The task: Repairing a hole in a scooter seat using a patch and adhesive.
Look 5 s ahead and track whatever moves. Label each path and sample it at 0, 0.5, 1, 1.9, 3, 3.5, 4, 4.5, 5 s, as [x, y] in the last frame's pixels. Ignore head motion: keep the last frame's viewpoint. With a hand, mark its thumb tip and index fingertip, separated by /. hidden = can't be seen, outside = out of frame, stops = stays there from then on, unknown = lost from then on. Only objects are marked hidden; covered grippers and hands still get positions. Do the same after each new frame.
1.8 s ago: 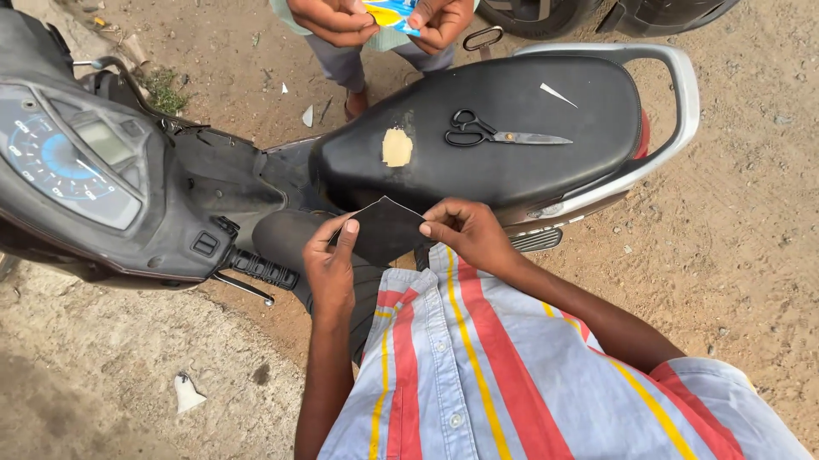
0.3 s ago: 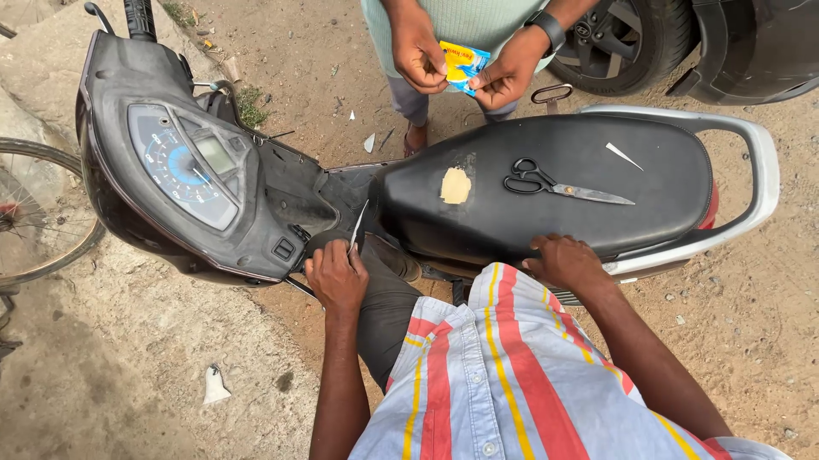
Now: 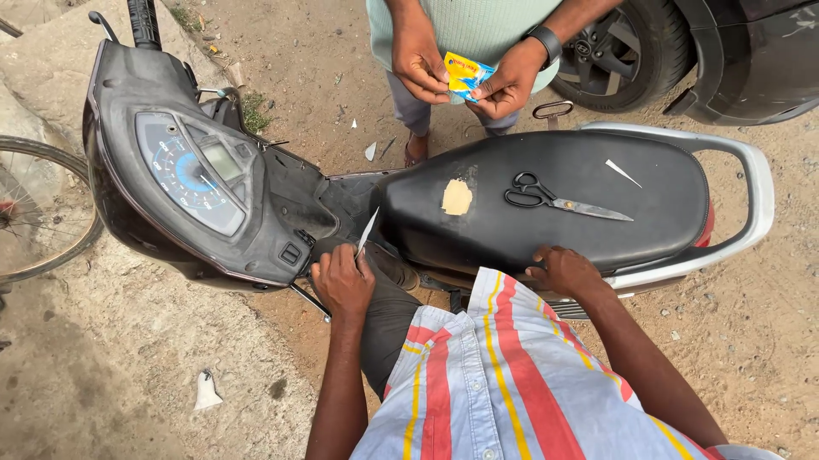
black vinyl patch: [367, 234] [365, 231] [443, 257] [390, 242] [421, 280] [453, 267] [461, 267] stops
small white glue tube: hidden hidden [427, 75] hidden [472, 132] [477, 217] [452, 215] [457, 221] [464, 227]
left hand: [360, 250]/[353, 252] [364, 250]/[356, 253] [430, 258]/[424, 251] [365, 243]/[362, 232] [397, 258]/[405, 254] [458, 234]/[454, 205] [459, 222]/[456, 215] [460, 229]/[453, 224] [459, 233]/[453, 229]
right hand: [529, 272]/[540, 257] [528, 262]/[537, 262] [519, 262]/[524, 264] [503, 229]/[501, 231] [478, 139]/[477, 120] [482, 225]/[484, 216] [471, 233]/[482, 216] [466, 243]/[480, 180] [462, 244]/[455, 197]

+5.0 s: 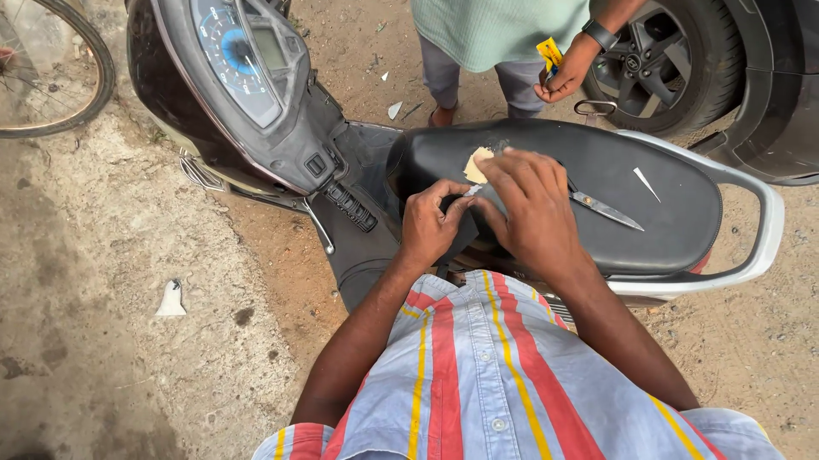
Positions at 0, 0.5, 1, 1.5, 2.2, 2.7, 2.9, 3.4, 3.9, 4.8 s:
black vinyl patch: [462, 235] [449, 270] [469, 265] [476, 253] [473, 251] [471, 254] [488, 253] [497, 256] [518, 239] [517, 257]
small white glue tube: [473, 190] [486, 242] [508, 235] [502, 214] [496, 212] [524, 177] [520, 158] [510, 149] [513, 146] [522, 170]
left hand: [470, 195]/[464, 190] [485, 241]/[487, 232] [506, 243]/[506, 242] [503, 219]/[505, 217] [494, 215]/[491, 209] [475, 211]/[462, 225] [498, 216]/[488, 198] [493, 224]/[490, 216] [511, 243]/[512, 232] [508, 253]/[509, 250]
right hand: [479, 206]/[488, 152] [511, 252]/[508, 240] [533, 253]/[521, 235] [574, 188]/[581, 190] [495, 218]/[494, 210] [525, 176]/[522, 174] [527, 159]/[525, 151] [516, 148]/[510, 142] [521, 144]/[514, 141] [530, 171]/[528, 169]

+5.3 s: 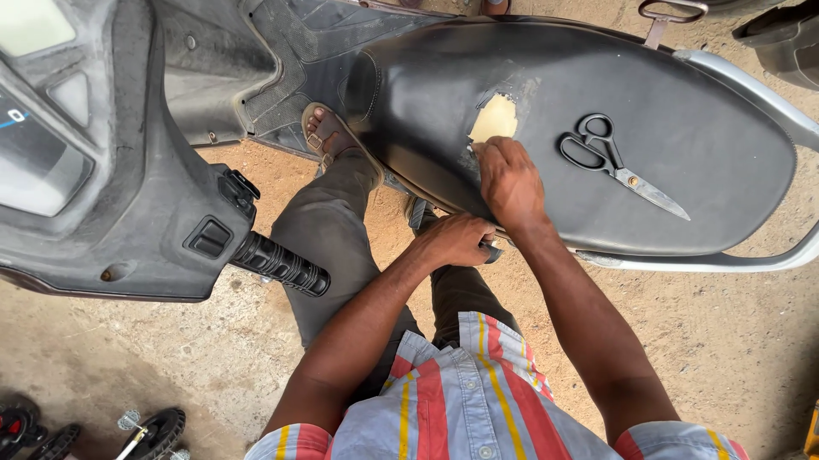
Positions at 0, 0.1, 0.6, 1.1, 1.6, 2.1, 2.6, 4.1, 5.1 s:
black vinyl patch: [491, 252] [492, 252] [492, 257] [489, 260] [493, 259] [494, 259] [493, 260] [492, 263] [486, 272]
small white glue tube: [473, 148] [471, 137] [480, 114] [493, 154] [523, 114] [503, 90] [500, 86] [519, 102] [513, 134]
left hand: [483, 251]/[481, 245] [480, 254]/[480, 247] [482, 256]/[478, 250] [480, 254]/[479, 250] [478, 255]/[478, 251] [477, 257]/[478, 254] [477, 259]/[478, 255] [473, 262]/[475, 258] [468, 263]/[471, 262]
right hand: [479, 154]/[478, 148] [478, 143]/[476, 137] [491, 116]/[484, 110] [502, 158]/[499, 154] [532, 113]/[532, 113] [509, 92]/[507, 89] [509, 84]/[507, 82] [530, 99]/[528, 97] [521, 135]/[520, 135]

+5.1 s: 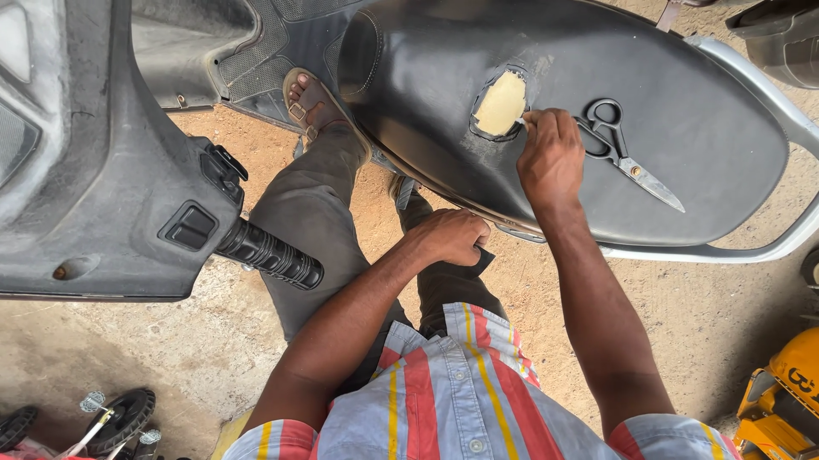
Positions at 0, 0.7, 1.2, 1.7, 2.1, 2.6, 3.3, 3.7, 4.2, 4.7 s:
small white glue tube: [523, 120] [480, 94] [514, 68] [495, 106] [481, 135] [490, 138] [497, 139] [514, 136] [532, 94] [530, 89]
right hand: [532, 122]/[531, 121] [492, 97]/[489, 93] [526, 67]/[524, 67] [495, 111]/[491, 107] [492, 139]/[487, 133] [496, 144]/[498, 136] [501, 144]/[504, 139] [520, 139]/[523, 134] [541, 96]/[544, 92] [539, 90]/[539, 87]

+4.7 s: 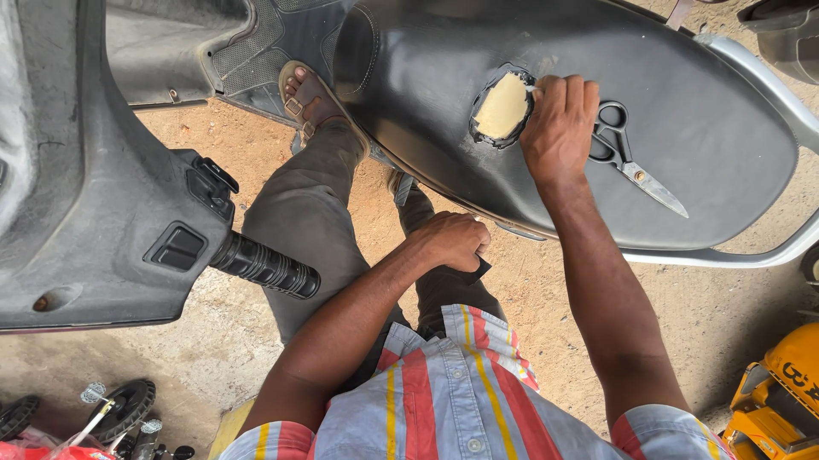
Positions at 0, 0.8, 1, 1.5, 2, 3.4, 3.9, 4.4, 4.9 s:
small white glue tube: [532, 89] [538, 73] [545, 81] [529, 125] [494, 152] [498, 156] [485, 157] [475, 136] [495, 99]
right hand: [541, 91]/[542, 87] [548, 78]/[550, 72] [556, 87]/[558, 80] [539, 127]/[539, 123] [502, 157]/[502, 147] [502, 161]/[503, 157] [493, 161]/[493, 156] [482, 139]/[482, 133] [501, 99]/[500, 95]

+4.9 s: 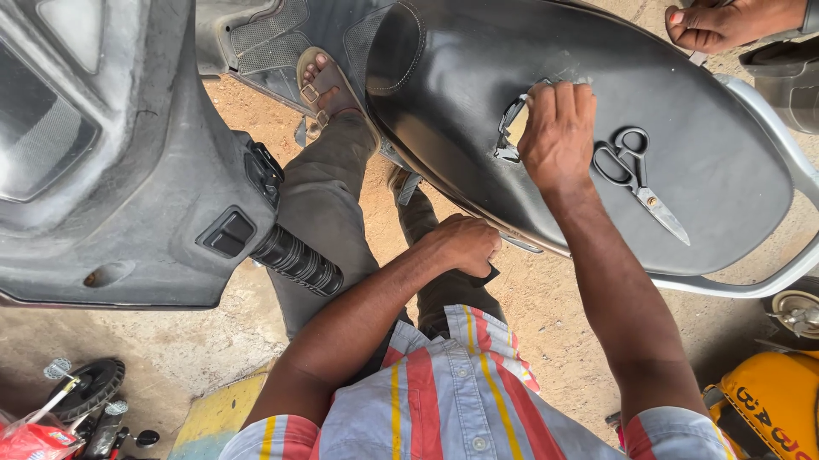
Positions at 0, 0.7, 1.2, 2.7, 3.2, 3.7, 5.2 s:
black vinyl patch: [489, 273] [490, 275] [489, 275] [489, 279] [485, 277] [473, 272] [508, 125]
small white glue tube: [526, 97] [548, 82] [568, 86] [522, 99] [529, 84] [541, 99] [557, 66]
left hand: [475, 266]/[480, 262] [473, 265]/[472, 259] [474, 265]/[478, 262] [478, 267]/[477, 264] [475, 264]/[477, 263] [474, 263]/[479, 259] [494, 102]/[485, 95]
right hand: [533, 98]/[532, 93] [559, 81]/[562, 78] [578, 90]/[580, 87] [527, 98]/[531, 90] [536, 82]/[539, 79] [545, 104]/[548, 98] [565, 68]/[570, 66]

